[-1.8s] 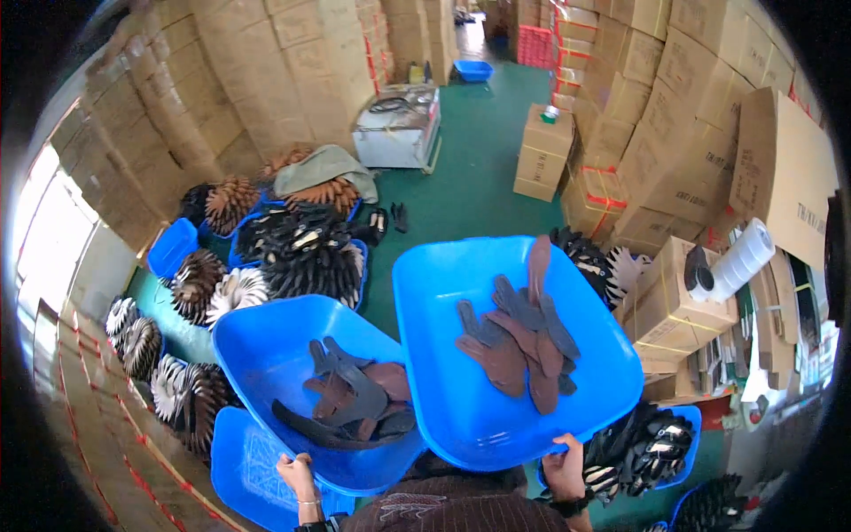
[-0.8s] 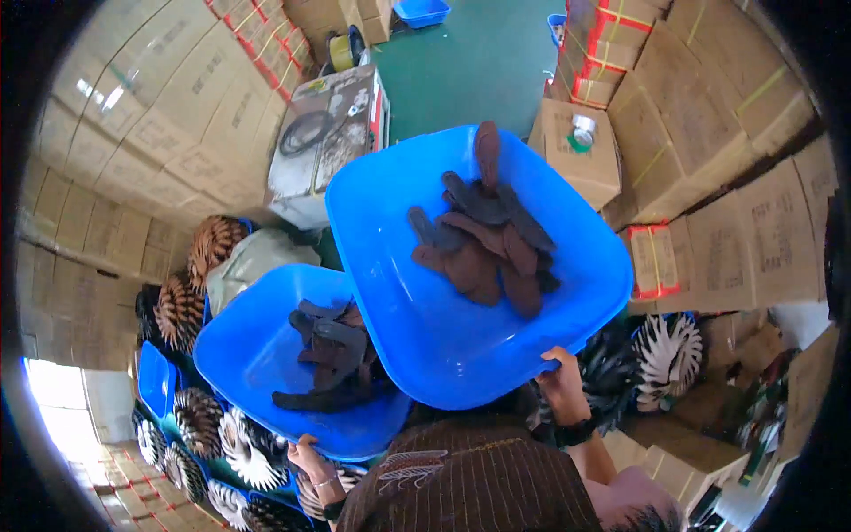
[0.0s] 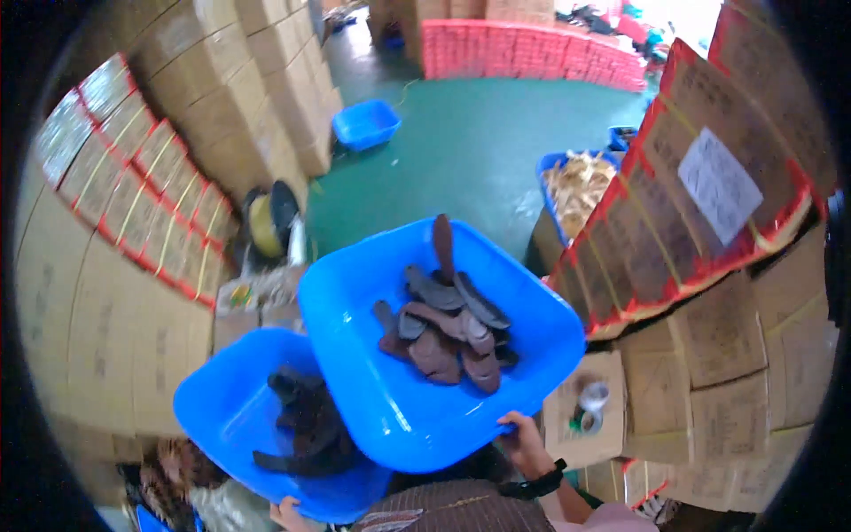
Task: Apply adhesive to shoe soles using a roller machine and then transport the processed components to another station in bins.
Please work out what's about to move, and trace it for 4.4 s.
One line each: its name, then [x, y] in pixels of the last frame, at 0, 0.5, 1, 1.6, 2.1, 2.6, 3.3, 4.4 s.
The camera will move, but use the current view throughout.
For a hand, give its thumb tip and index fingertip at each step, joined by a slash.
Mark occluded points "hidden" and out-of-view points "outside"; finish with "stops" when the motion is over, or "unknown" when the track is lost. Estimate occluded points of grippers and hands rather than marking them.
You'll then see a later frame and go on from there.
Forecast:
blue plastic bin: [436, 343] [442, 158] [488, 89] [549, 78] [589, 79] [613, 72] [650, 78] [697, 93]
blue plastic bin: [283, 423] [311, 169] [387, 88] [458, 63] [511, 48] [554, 47] [609, 50] [668, 73]
bunch of brown and black insoles: [445, 323] [455, 156] [496, 88] [552, 78] [589, 79] [612, 72] [650, 78] [696, 93]
left hand: [296, 493]/[290, 490] [342, 185]/[341, 182] [389, 95]/[390, 95] [435, 59]/[435, 61] [492, 42]/[492, 43] [534, 38]/[534, 38] [596, 42]/[595, 42] [659, 66]/[658, 65]
right hand: [502, 419]/[504, 415] [477, 213]/[479, 215] [506, 113]/[508, 116] [548, 85]/[552, 90] [582, 81]/[584, 85] [606, 69]/[607, 72] [644, 74]/[646, 77] [695, 91]/[695, 92]

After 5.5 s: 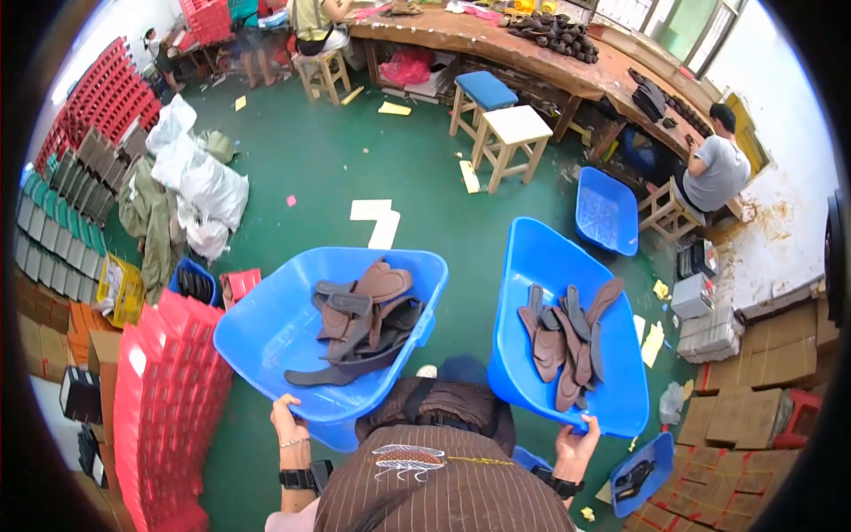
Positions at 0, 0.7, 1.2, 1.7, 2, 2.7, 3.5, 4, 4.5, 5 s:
blue plastic bin: [566, 330] [544, 105] [521, 46] [517, 30] [511, 27] [508, 27] [523, 31] [529, 1] outside outside
blue plastic bin: [332, 332] [359, 159] [369, 62] [412, 29] [428, 26] [430, 38] [434, 24] stops
bunch of brown and black insoles: [566, 339] [549, 124] [527, 62] [523, 44] [518, 41] [520, 42] [526, 38] [539, 13] outside outside
left hand: [289, 395]/[290, 397] [336, 176]/[333, 178] [343, 55]/[340, 57] [381, 10]/[381, 12] [397, 7]/[397, 8] [388, 28]/[387, 27] [471, 10]/[474, 20] [501, 12]/[502, 13] [510, 11]/[512, 14] [516, 8]/[519, 11]
right hand: [585, 412]/[587, 414] [568, 139]/[573, 143] [538, 65]/[541, 67] [520, 40]/[524, 42] [509, 35]/[512, 36] [497, 32]/[499, 35] [532, 23]/[535, 31] outside outside outside

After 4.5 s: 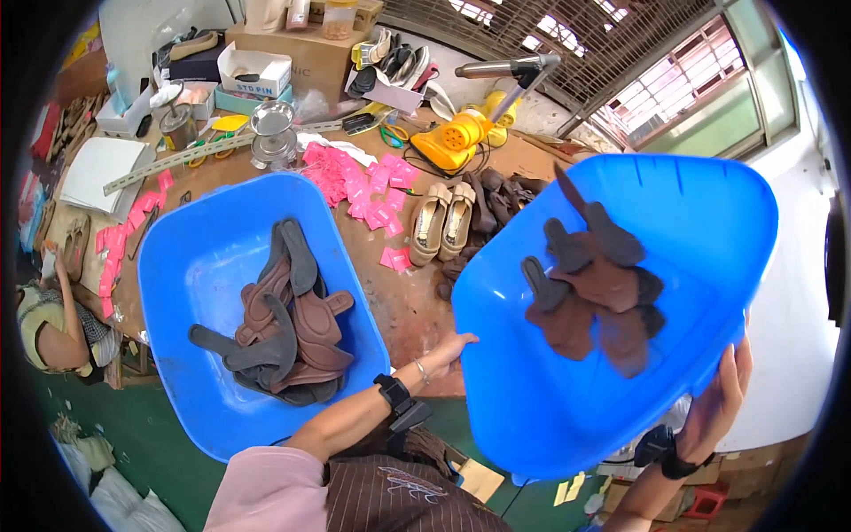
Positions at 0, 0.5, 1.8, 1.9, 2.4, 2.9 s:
blue plastic bin: [612, 313] [641, 248] [604, 354] [590, 375] [491, 511] outside
bunch of brown and black insoles: [596, 286] [470, 234] [450, 278] stops
left hand: [478, 337]/[481, 343] [491, 294]/[495, 294] [493, 310]/[503, 289] [499, 327]/[513, 300] [549, 458]/[564, 429] [363, 273]/[362, 264]
right hand: [733, 354]/[728, 325] [748, 274]/[744, 223] [562, 474]/[569, 466] [528, 487]/[534, 483] outside outside

